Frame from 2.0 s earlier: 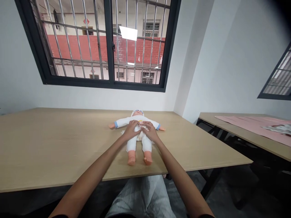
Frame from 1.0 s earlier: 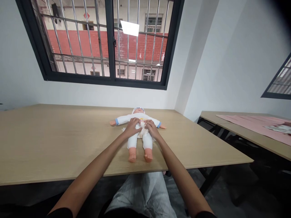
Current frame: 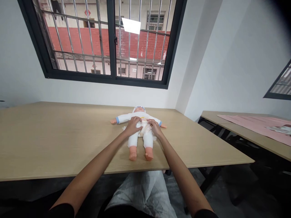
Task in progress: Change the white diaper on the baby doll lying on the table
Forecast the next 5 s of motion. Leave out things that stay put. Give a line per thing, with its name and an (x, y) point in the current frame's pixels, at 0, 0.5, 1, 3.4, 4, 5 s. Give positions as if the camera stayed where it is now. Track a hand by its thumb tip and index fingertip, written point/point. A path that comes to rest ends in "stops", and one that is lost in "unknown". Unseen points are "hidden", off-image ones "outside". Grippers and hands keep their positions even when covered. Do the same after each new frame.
left hand: (142, 126)/(142, 122) (142, 126)/(142, 121) (142, 126)/(142, 122) (132, 117)/(131, 116) (144, 126)/(146, 122) (155, 129)/(155, 130)
right hand: (150, 122)/(148, 123) (150, 123)/(148, 123) (150, 123)/(148, 123) (145, 123)/(145, 123) (153, 121)/(152, 122) (152, 131)/(153, 130)

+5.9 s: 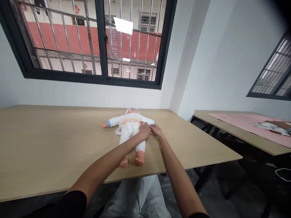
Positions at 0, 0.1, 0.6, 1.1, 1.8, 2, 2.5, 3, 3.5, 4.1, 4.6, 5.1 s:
left hand: (147, 136)/(148, 135) (148, 133)/(149, 136) (145, 126)/(146, 126) (149, 128)/(146, 128) (146, 128)/(143, 128) (145, 126)/(144, 127) (147, 127)/(147, 124) (146, 124)/(145, 126) (146, 124)/(144, 125) (148, 122)/(150, 124) (146, 127)/(147, 128) (148, 124)/(147, 127)
right hand: (148, 127)/(150, 125) (148, 128)/(150, 127) (148, 129)/(150, 128) (150, 125)/(150, 124) (150, 125)/(150, 122) (150, 124)/(151, 122) (150, 125)/(150, 120) (150, 125)/(149, 120) (150, 126)/(150, 120) (152, 124)/(152, 119) stops

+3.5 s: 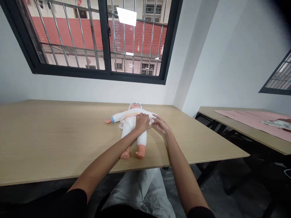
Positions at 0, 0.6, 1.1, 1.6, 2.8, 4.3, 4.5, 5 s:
right hand: (154, 121)/(153, 115) (155, 119)/(155, 114) (156, 119)/(156, 114) (156, 119)/(156, 114) (155, 119)/(156, 113) (154, 119)/(155, 115) (151, 123)/(150, 116) (149, 123)/(148, 120)

